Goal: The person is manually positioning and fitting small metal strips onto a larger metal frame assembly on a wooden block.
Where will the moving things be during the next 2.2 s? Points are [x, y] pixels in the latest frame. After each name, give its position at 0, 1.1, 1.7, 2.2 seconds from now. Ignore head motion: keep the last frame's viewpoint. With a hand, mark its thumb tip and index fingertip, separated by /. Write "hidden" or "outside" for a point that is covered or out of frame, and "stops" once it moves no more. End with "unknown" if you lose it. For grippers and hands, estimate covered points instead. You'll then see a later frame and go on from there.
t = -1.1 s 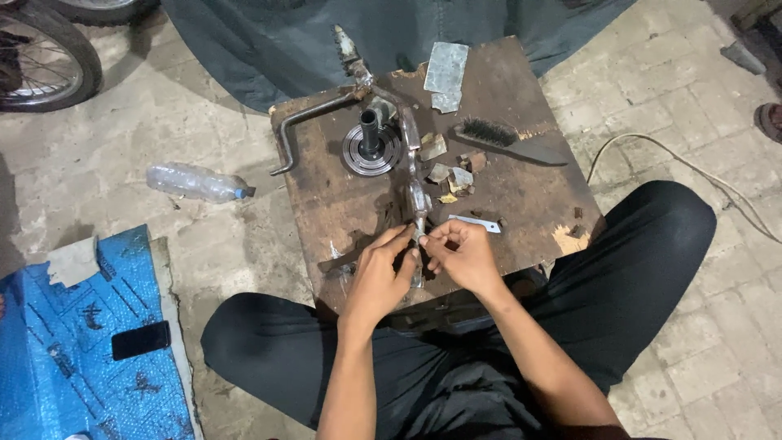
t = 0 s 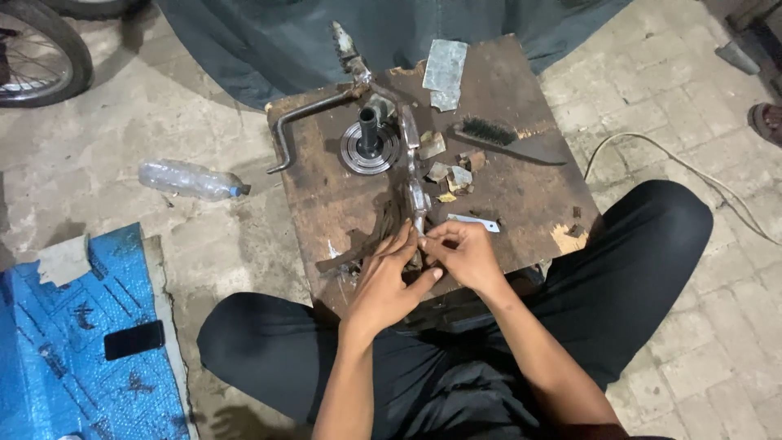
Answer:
left hand: [438, 269]/[415, 231] [430, 259]/[414, 226] [427, 270]/[417, 236] [421, 259]/[416, 236]

